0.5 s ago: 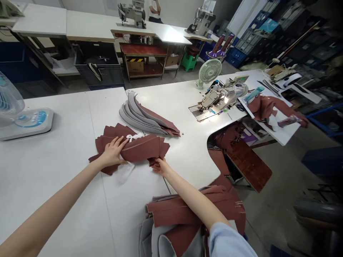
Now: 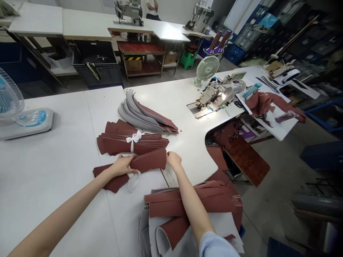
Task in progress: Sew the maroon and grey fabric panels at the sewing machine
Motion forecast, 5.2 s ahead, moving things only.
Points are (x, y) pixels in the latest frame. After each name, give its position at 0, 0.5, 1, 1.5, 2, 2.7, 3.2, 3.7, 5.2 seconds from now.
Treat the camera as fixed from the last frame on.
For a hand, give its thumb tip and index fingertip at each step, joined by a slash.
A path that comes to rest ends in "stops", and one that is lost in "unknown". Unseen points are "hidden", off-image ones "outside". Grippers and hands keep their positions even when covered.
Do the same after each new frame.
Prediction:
maroon panel bundle with white tie: (134, 166) (126, 187) (126, 187) (126, 187) (126, 187) (126, 187) (126, 187) (126, 187) hidden
maroon panel bundle with white tie: (133, 146) (132, 150) (131, 155) (167, 170) (154, 171) (158, 167) (137, 184) stops
maroon panel bundle with white tie: (130, 133) (130, 133) (130, 133) (130, 133) (130, 133) (130, 133) (138, 135) (146, 147) (145, 160)
large stack of grey and maroon panels: (185, 221) (185, 224) (167, 219) (166, 217) (166, 217) (166, 217) (166, 217) (166, 217) (174, 247)
maroon fabric tie strip: (179, 214) (179, 214) (179, 214) (179, 214) (179, 214) (179, 214) (179, 214) (179, 214) outside
left hand: (136, 171)/(137, 157) (147, 158)/(146, 145) (139, 159)/(137, 149) (153, 180)/(160, 161) (152, 177)/(156, 160) (148, 168)/(146, 161) (133, 144)/(137, 128) (146, 158)/(144, 140) (173, 218)/(177, 200)
right hand: (166, 154)/(166, 157) (178, 178)/(174, 178) (149, 193)/(149, 197) (191, 163)/(183, 154) unknown

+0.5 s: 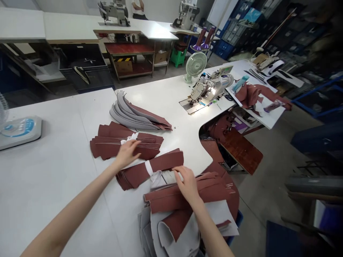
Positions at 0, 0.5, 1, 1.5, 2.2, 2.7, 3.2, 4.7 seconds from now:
maroon panel bundle with white tie: (126, 149) (126, 155) (161, 165) (150, 168) (154, 163) (135, 182) stops
maroon panel bundle with white tie: (129, 135) (129, 135) (129, 135) (129, 135) (129, 135) (132, 136) (140, 146) (141, 158)
large stack of grey and maroon panels: (182, 214) (166, 212) (165, 211) (165, 211) (165, 211) (165, 211) (165, 211) (173, 236)
maroon fabric tie strip: (177, 206) (177, 206) (177, 206) (177, 206) (177, 206) (177, 206) (177, 206) (188, 242)
left hand: (142, 156)/(140, 143) (134, 158)/(132, 148) (147, 174)/(154, 156) (147, 174)/(152, 158) (144, 166)/(142, 159) (128, 144)/(131, 128) (141, 156)/(138, 139) (170, 210)/(173, 192)
right hand: (173, 172)/(169, 172) (146, 189)/(146, 193) (183, 155)/(176, 148) unknown

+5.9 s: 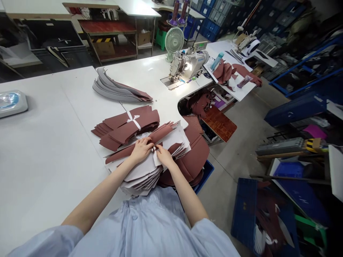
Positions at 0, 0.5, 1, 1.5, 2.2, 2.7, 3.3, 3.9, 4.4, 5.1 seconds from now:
large stack of grey and maroon panels: (149, 158) (147, 160) (147, 161) (144, 156) (144, 156) (144, 156) (144, 156) (144, 156) (152, 157) (141, 155)
maroon fabric tie strip: (154, 148) (155, 152) (157, 154) (151, 160) (153, 173) (144, 176) (142, 172) (145, 165) (153, 173) (153, 173)
left hand: (151, 148)/(154, 147) (152, 148)/(153, 148) (151, 147)/(153, 147) (147, 142)/(148, 144) (145, 167)/(145, 174) (142, 174)/(141, 180) (140, 169)/(140, 174) (140, 153)/(142, 153) (149, 140)/(144, 135) (147, 138)/(144, 135)
right hand: (158, 152)/(156, 147) (157, 156)/(158, 160) (159, 158)/(160, 152) (167, 162)/(163, 157) (158, 172)/(154, 169) (147, 178)/(145, 176) (144, 174)/(143, 174) (153, 157)/(153, 158) (169, 164)/(169, 161) (164, 175)/(167, 168)

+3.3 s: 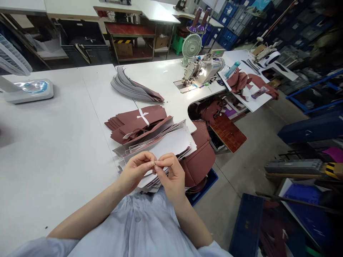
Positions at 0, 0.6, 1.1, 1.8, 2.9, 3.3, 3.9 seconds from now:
large stack of grey and maroon panels: (158, 148) (158, 148) (161, 156) (153, 156) (196, 136) stops
maroon fabric tie strip: (155, 165) (153, 161) (160, 170) (160, 170) hidden hidden hidden
left hand: (154, 162)/(152, 167) (150, 149)/(152, 149) (157, 139)/(153, 133) (156, 136)/(153, 133) (227, 231)/(218, 227) outside outside
right hand: (156, 167)/(156, 166) (162, 155)/(161, 156) (175, 165)/(174, 162) (169, 175)/(172, 169) outside outside outside

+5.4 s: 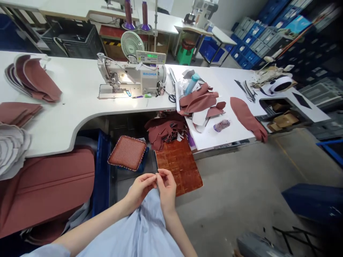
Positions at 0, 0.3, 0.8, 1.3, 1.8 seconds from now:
left hand: (156, 177)/(157, 178) (165, 141)/(166, 142) (174, 125)/(173, 126) (173, 113)/(172, 115) (137, 103)/(134, 102)
right hand: (158, 174)/(158, 171) (167, 139)/(167, 138) (175, 123)/(174, 123) (173, 113)/(172, 113) (163, 122)/(163, 120)

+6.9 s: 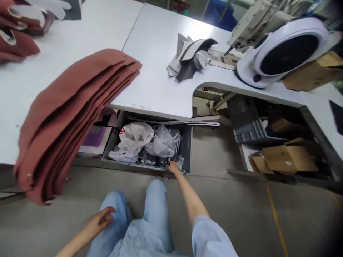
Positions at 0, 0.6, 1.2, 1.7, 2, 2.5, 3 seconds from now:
white plastic bag: (122, 153) (125, 155) (130, 154) (133, 157) stops
left hand: (114, 220)/(116, 215) (127, 158)/(123, 150) (111, 148)/(112, 149) (126, 152)/(129, 146) (133, 156)/(137, 149) (130, 157)/(134, 155) (127, 154)/(126, 148)
right hand: (167, 166)/(169, 164) (130, 156)/(131, 156) (149, 161)/(147, 161) (142, 149)/(140, 148) (144, 124)/(144, 124) (138, 139)/(136, 133) (141, 141)/(142, 139)

